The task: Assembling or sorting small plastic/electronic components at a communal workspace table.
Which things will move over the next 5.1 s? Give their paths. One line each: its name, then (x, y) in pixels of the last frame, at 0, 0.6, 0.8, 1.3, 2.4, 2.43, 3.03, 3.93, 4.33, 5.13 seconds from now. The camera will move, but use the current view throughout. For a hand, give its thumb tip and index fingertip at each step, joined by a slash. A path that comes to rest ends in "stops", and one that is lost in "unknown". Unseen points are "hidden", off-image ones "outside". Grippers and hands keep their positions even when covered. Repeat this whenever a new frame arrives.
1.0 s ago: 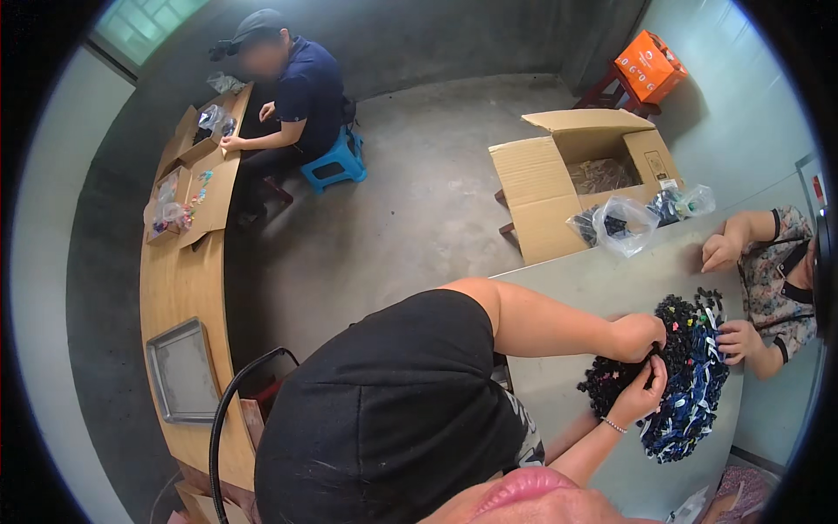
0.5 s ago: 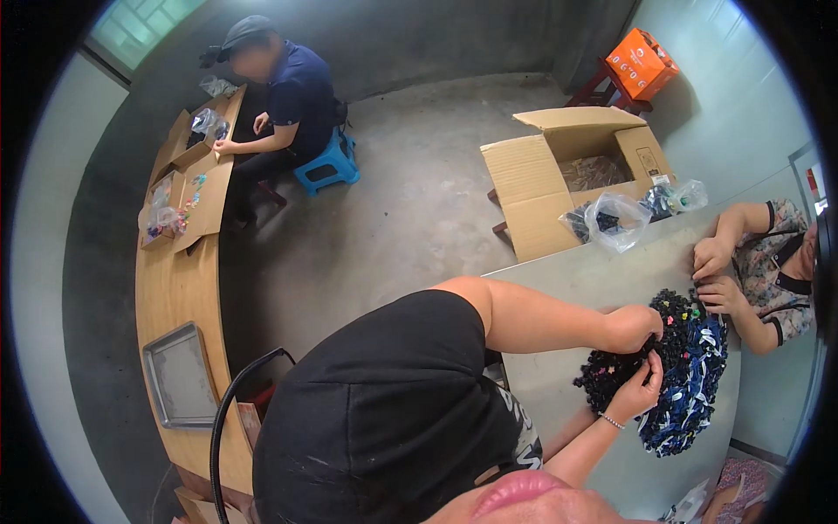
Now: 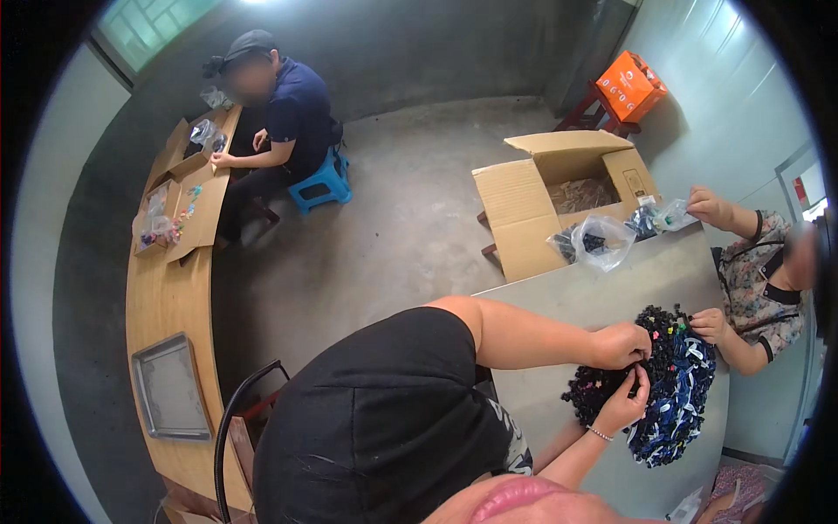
small black plastic piece: (639, 362) (643, 365) (645, 372) (637, 367) (633, 367) (635, 368) (652, 305) hidden hidden hidden
left hand: (636, 358)/(643, 357) (645, 369)/(648, 365) (641, 379)/(646, 375) (632, 367)/(642, 366) (633, 363)/(642, 356) (630, 366)/(640, 358) (649, 308)/(653, 304) (614, 268)/(623, 257) (621, 367)/(626, 361) (607, 245)/(610, 238)

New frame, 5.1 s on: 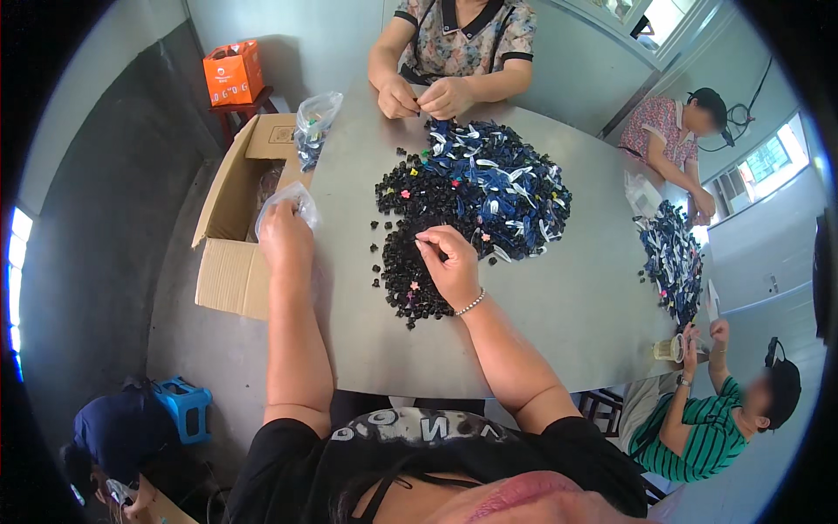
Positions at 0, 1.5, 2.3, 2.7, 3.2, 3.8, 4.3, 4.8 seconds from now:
small black plastic piece: hidden (376, 222) (374, 243) hidden hidden hidden hidden hidden
left hand: (297, 212)/(295, 203) (369, 231)/(369, 217) (374, 252)/(371, 242) (303, 214)/(302, 203) (304, 211)/(296, 199) (398, 248)/(390, 237) (398, 246)/(388, 239) (402, 241)/(397, 237)
right hand: (421, 242)/(422, 238) (436, 228)/(433, 222) (477, 211)/(475, 201) (470, 214)/(467, 205) (450, 223)/(449, 217) (419, 241)/(419, 235) (416, 245)/(415, 240) (406, 256)/(409, 233)

